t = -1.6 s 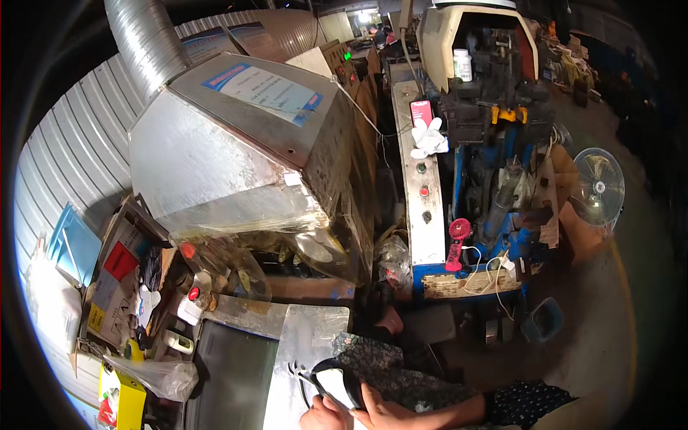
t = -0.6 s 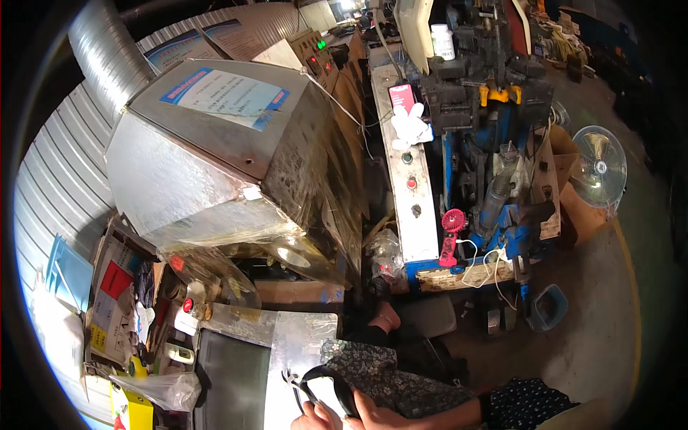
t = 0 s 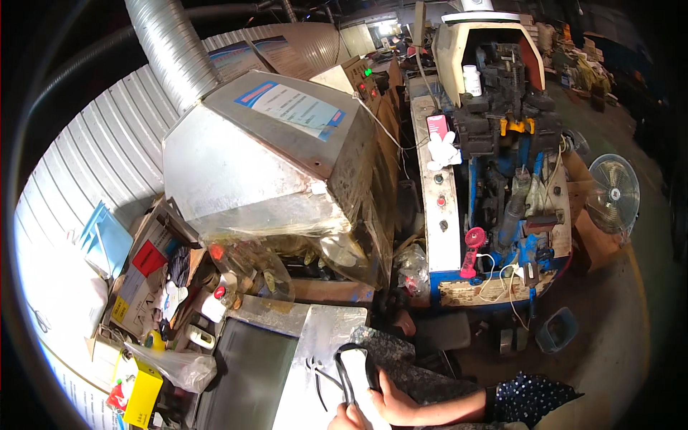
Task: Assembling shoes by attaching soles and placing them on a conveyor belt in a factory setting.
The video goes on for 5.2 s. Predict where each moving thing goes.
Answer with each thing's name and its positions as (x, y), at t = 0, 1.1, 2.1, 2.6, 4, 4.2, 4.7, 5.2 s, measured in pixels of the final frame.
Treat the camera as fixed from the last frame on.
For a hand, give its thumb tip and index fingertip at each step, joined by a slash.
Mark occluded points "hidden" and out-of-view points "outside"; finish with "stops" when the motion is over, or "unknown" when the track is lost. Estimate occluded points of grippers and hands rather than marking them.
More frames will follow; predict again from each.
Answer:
black leather shoe on a last: (360, 387) (397, 363) (384, 402) (450, 398) (301, 281) stops
black leather shoe on a last: hidden outside outside outside outside outside outside (243, 395)
left hand: (345, 389)/(337, 388) (361, 353)/(372, 339) (372, 382)/(360, 352) (346, 382)/(330, 370) outside outside outside (245, 419)/(248, 413)
right hand: (372, 392)/(383, 371) (369, 347)/(362, 340) (370, 376)/(355, 354) (476, 375)/(463, 366) (404, 259)/(396, 255) (390, 355)/(378, 342) (375, 385)/(369, 379) (350, 380)/(339, 360)

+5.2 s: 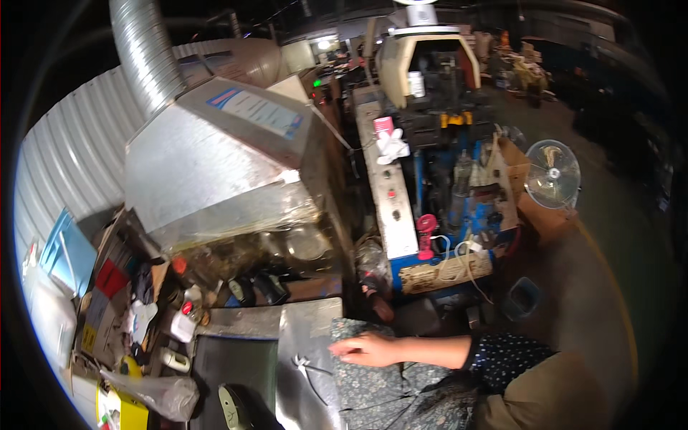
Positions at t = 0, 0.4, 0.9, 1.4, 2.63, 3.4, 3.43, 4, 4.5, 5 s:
black leather shoe on a last: (237, 410) (352, 373) (372, 366) (358, 372) (358, 384) (366, 373) (365, 373) (361, 375) (440, 351) (369, 331)
left hand: outside (303, 368)/(297, 359) (335, 351)/(322, 339) (347, 365)/(333, 354) (360, 396)/(336, 384) unknown
right hand: (343, 365)/(327, 348) (367, 378)/(350, 361) (378, 373)/(361, 357) (379, 362)/(372, 360) (374, 378)/(374, 356) (336, 349)/(322, 352) (333, 356)/(322, 360) (340, 356)/(324, 348) (425, 325)/(397, 335) (416, 312)/(403, 300)

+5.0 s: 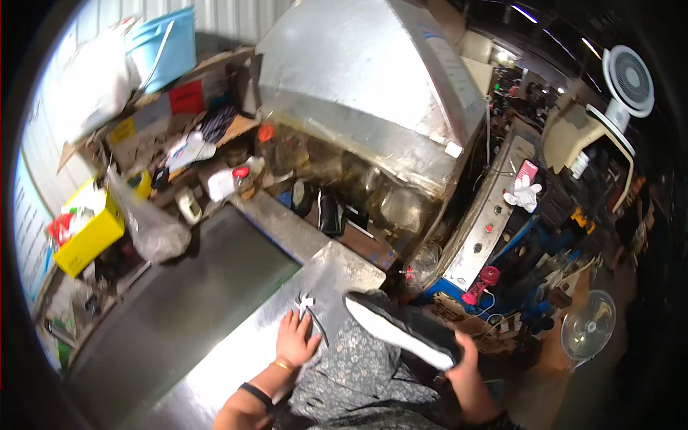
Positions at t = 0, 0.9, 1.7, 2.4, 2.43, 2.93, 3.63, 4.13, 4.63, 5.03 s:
black leather shoe on a last: (330, 213) (329, 206) (318, 198) stops
black leather shoe on a last: (403, 330) (363, 243) (336, 217) stops
black leather shoe on a last: hidden hidden (143, 387) outside outside (142, 427) (340, 384) (477, 422) (500, 404) (451, 388)
left hand: (318, 337)/(307, 316) (334, 235)/(337, 218) (313, 282)/(310, 266) (142, 425)/(127, 424) (135, 424)/(122, 424) (180, 426)/(150, 416) (296, 412)/(277, 389) (383, 388)/(373, 355) (399, 381)/(394, 346) (381, 360)/(370, 333)
right hand: (447, 345)/(446, 326) (353, 268)/(377, 251) (347, 288)/(344, 273) (346, 353)/(345, 347) (346, 354)/(344, 347) (347, 349)/(344, 342) (345, 349)/(346, 311) (382, 389)/(382, 359) (395, 369)/(391, 343) (383, 353)/(376, 332)

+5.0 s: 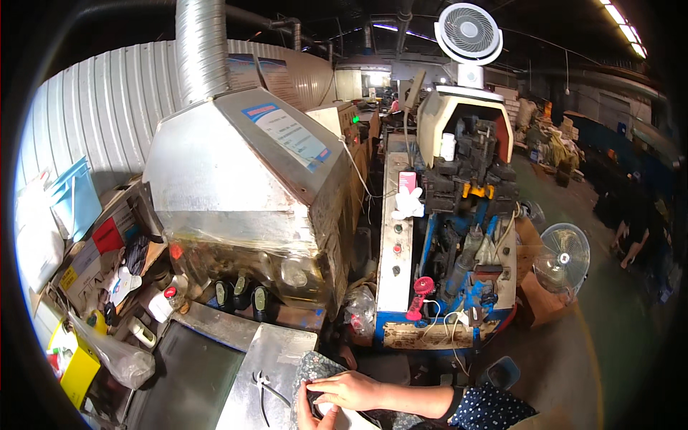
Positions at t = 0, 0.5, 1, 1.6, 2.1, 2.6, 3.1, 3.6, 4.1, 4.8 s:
black leather shoe on a last: (335, 413) (323, 428) (309, 429) outside outside (329, 428) (317, 429) (359, 415) (333, 353) (258, 309)
left hand: (329, 406)/(307, 388) (321, 392)/(303, 372) (310, 402)/(297, 387) (301, 416)/(293, 406) (269, 387)/(295, 380) (314, 399)/(311, 385) (321, 405)/(303, 380) outside/(386, 408) (285, 410)/(264, 398) (285, 405)/(264, 394)
right hand: (323, 400)/(308, 386) (365, 384)/(362, 395) (337, 414)/(339, 398) (325, 424)/(328, 398) (335, 422)/(335, 401) (312, 390)/(302, 391) (311, 390)/(299, 381) (391, 383)/(357, 383) (404, 340)/(384, 339) (296, 325)/(292, 319)

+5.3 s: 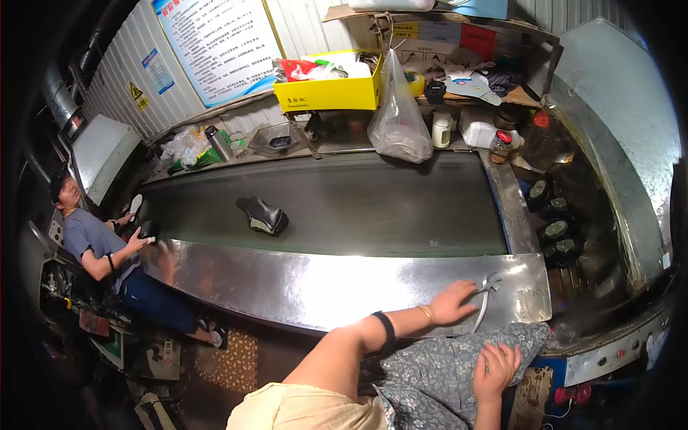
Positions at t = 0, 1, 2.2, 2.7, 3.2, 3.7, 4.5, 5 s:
black leather shoe on a last: (262, 215) (304, 212) (506, 368) (478, 429) (492, 397) outside (515, 385) (512, 365)
left hand: (472, 308)/(476, 288) (342, 222)/(341, 221) (470, 343)/(479, 367) (534, 368)/(530, 380) (509, 369)/(526, 347) (485, 365)/(495, 347) (490, 362)/(500, 342) (473, 340)/(464, 339)
right hand: (482, 360)/(485, 354) (477, 351)/(478, 345) (576, 385)/(596, 345) (513, 404)/(523, 388) (498, 395)/(499, 388) (484, 390)/(479, 396) (482, 382)/(494, 370) (478, 377)/(498, 371)

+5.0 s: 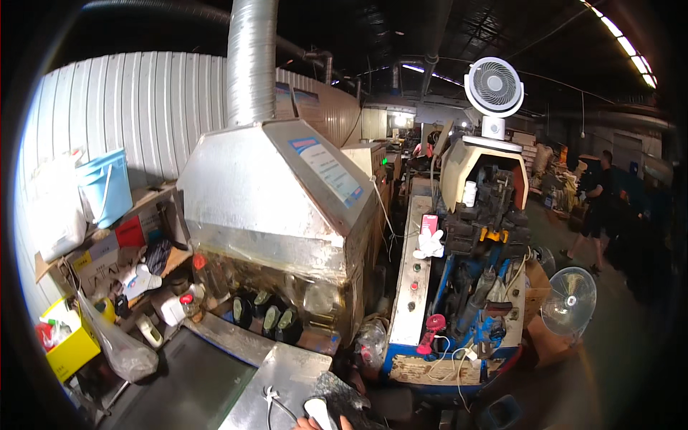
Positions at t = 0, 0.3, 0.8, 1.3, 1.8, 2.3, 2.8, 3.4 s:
black leather shoe on a last: (321, 414) (329, 417) outside outside outside outside outside (311, 328)
left hand: (308, 427)/outside outside/(316, 419) (334, 425)/(330, 407) (335, 411)/(330, 392) (342, 403)/(334, 385) (351, 429)/(324, 400) (327, 426)/(320, 412) (290, 425)/(279, 414)
right hand: outside/(351, 414) outside/(353, 417) (332, 395)/(311, 394) (307, 410)/(301, 412) (323, 413)/(307, 407) (344, 406)/(324, 395) (437, 416)/(422, 423) (309, 343)/(319, 325)

